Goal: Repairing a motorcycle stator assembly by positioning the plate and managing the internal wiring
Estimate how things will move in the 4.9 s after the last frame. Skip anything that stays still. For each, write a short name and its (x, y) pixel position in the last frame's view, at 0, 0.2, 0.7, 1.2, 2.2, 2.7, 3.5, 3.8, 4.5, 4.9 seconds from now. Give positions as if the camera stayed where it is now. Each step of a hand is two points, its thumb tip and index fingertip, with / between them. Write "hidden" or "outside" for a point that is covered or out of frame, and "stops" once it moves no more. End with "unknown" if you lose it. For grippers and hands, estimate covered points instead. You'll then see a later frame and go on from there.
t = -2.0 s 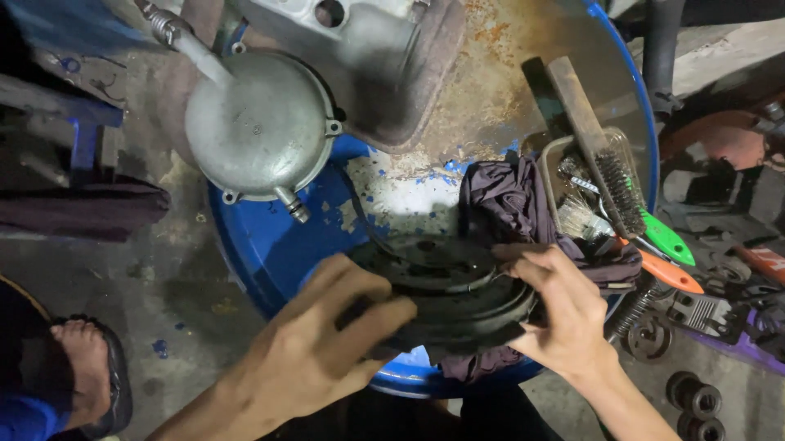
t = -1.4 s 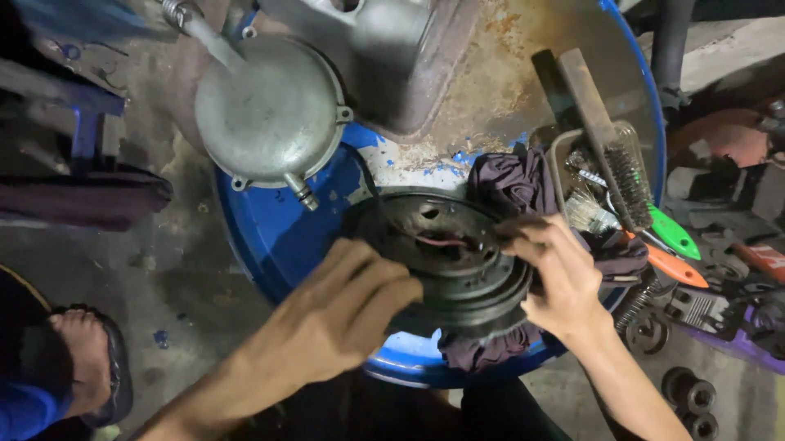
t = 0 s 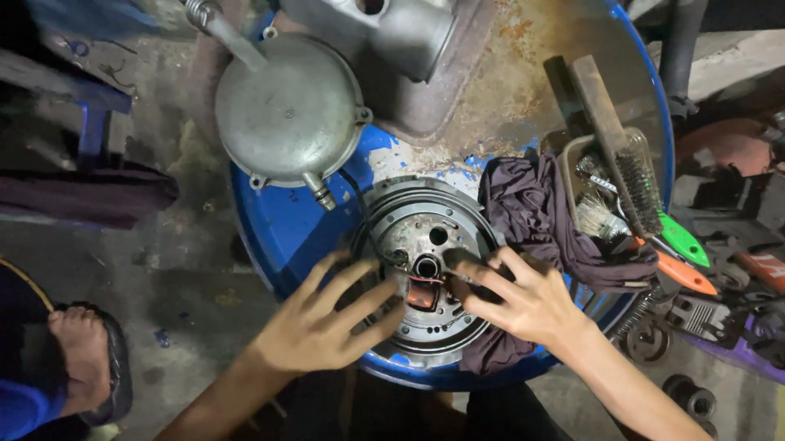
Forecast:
small thin metal pin: hidden hidden hidden hidden hidden (465, 293) (470, 303) (464, 302) (472, 315) (466, 313)
left hand: (393, 317)/(401, 308) (386, 309)/(409, 298) (359, 315)/(406, 304) (447, 347)/(444, 241) (453, 333)/(429, 223) (453, 331)/(446, 236) (469, 318)/(469, 313) (465, 316)/(463, 310) (432, 288)/(438, 262) (430, 289)/(435, 268)
right hand: (496, 273)/(481, 302) (481, 279)/(483, 302) (519, 296)/(506, 247) (582, 286)/(599, 276) (490, 303)/(478, 291) (494, 317)/(476, 302) (477, 323)/(475, 301) (475, 309)/(472, 301) (495, 333)/(481, 321) (490, 328)/(475, 313)

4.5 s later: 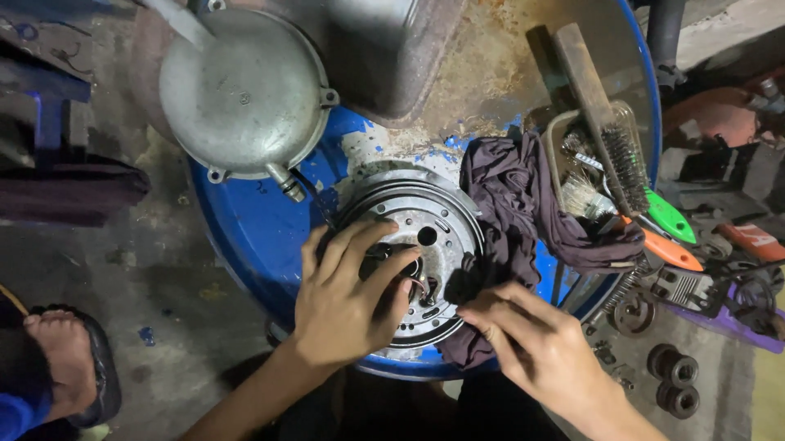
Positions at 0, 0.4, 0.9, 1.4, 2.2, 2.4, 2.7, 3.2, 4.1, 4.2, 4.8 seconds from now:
small thin metal pin: (454, 307) (448, 305) (442, 310) (441, 305) (464, 217) (459, 207) (449, 207) (449, 205) (510, 223) (515, 231) (516, 242)
right hand: (478, 325)/(463, 313) (472, 320)/(457, 304) (460, 330)/(451, 309) (457, 316)/(448, 300) (476, 223)/(475, 211) (473, 216)/(471, 202) (458, 211)/(460, 204) (458, 211)/(459, 204) (516, 233)/(519, 221) (530, 240)/(526, 233) (505, 238)/(496, 226)

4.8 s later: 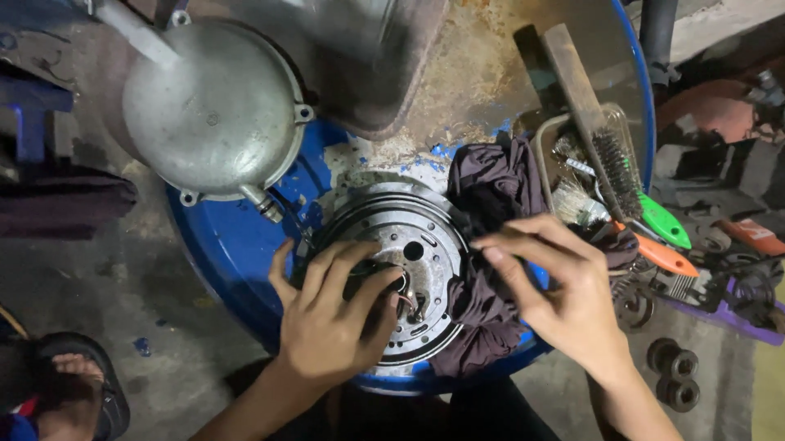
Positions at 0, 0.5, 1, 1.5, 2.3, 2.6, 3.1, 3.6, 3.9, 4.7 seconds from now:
dark purple rag: (493, 233) (493, 233) (467, 247) (455, 245) (459, 231) (455, 232) (442, 226) stops
small thin metal pin: (501, 258) (500, 272) (448, 232) (446, 226) hidden hidden hidden hidden hidden hidden
left hand: (395, 294)/(396, 277) (450, 312)/(461, 297) (421, 220)/(425, 214) (427, 253)/(433, 212) (457, 321)/(457, 318) (455, 319)/(457, 313) (448, 327)/(453, 312) stops
right hand: (489, 256)/(479, 243) (512, 282)/(504, 276) (453, 244)/(452, 236) (450, 235)/(451, 229) (443, 230)/(443, 226) (443, 215)/(440, 212) (430, 227)/(434, 220) (437, 222)/(437, 219) (437, 224)/(437, 218) (434, 233)/(434, 221)

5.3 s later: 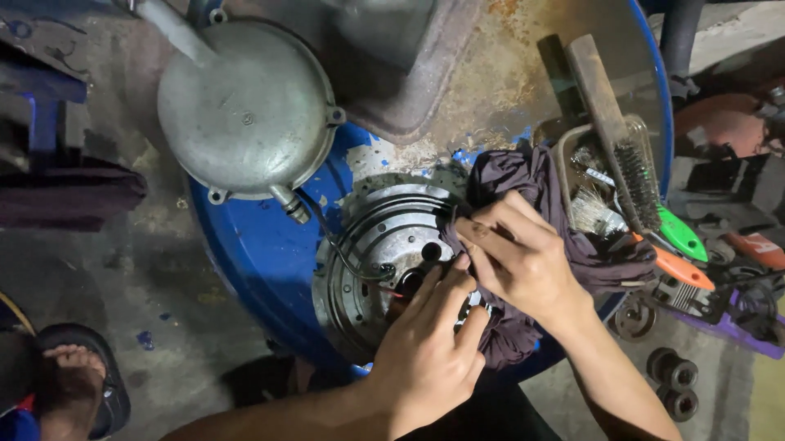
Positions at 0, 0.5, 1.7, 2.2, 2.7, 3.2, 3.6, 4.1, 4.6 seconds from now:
dark purple rag: (487, 233) (489, 237) (494, 254) (489, 254) (489, 253) (488, 253) (488, 255) (498, 255) (483, 243)
small thin metal pin: hidden hidden hidden (477, 233) (469, 227) (460, 221) (466, 215) (472, 208) (411, 218)
left hand: (468, 337)/(475, 320) (469, 341)/(474, 320) (452, 255)/(445, 240) (439, 264)/(445, 233) (433, 260)/(439, 227) (428, 258)/(435, 225) (423, 271)/(432, 224) (382, 274)/(366, 260) (388, 287)/(341, 248)
right hand: (459, 237)/(457, 226) (464, 233)/(464, 218) (487, 240)/(476, 231) (486, 245)/(481, 237) (473, 246)/(473, 238) (462, 226)/(462, 225) (464, 225)/(461, 222) (474, 219)/(468, 219) (412, 226)/(412, 229)

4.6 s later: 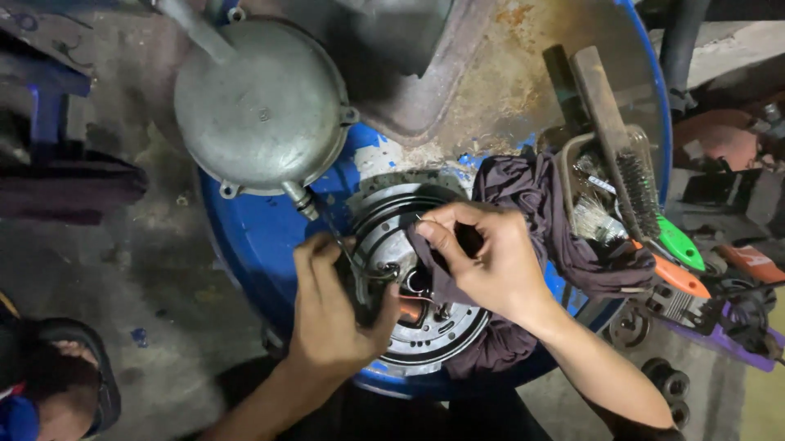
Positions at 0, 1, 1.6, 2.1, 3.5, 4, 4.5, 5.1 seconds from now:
dark purple rag: (488, 245) (521, 257) stops
left hand: (394, 286)/(349, 245) (403, 391)/(439, 284) (444, 368)/(406, 295) (465, 341)/(417, 282) (469, 344)/(418, 285) (469, 342)/(420, 280) stops
right hand: (421, 225)/(420, 229) (564, 324)/(560, 317) (563, 320)/(555, 313) (492, 306)/(492, 298) (497, 309)/(492, 302) (497, 312)/(491, 304) (494, 309)/(480, 304) (500, 314)/(500, 302)

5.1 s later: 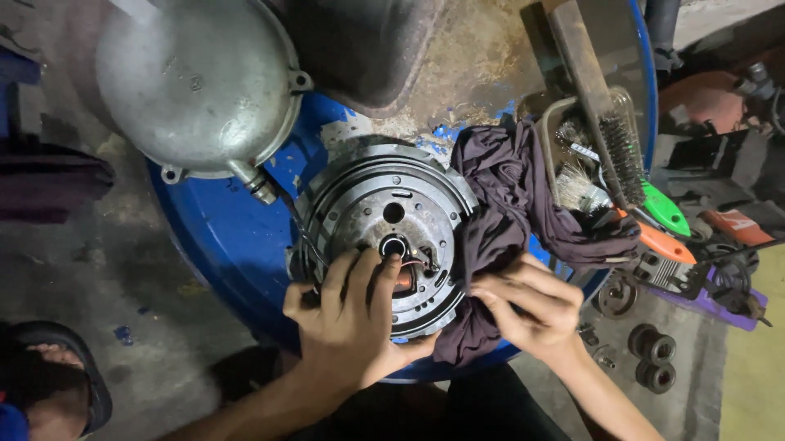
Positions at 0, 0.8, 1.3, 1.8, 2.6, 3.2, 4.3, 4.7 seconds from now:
dark purple rag: (497, 227) (513, 239) (506, 236) (502, 235) (501, 234) (500, 227) (498, 232) (496, 233)
small thin metal pin: hidden (563, 316) (503, 277) (481, 288) hidden hidden hidden hidden
left hand: (444, 321)/(391, 259) (446, 325)/(396, 262) (446, 326)/(397, 261) (446, 325)/(395, 261) (445, 324)/(398, 259) (447, 319)/(396, 260) (390, 351)/(353, 280) (393, 338)/(341, 285)
right hand: (477, 292)/(476, 279) (582, 339)/(573, 319) (517, 294)/(510, 279) (488, 295)/(485, 287) (458, 298)/(465, 286) (456, 316)/(446, 316) (502, 282)/(483, 269) (498, 298)/(473, 285)

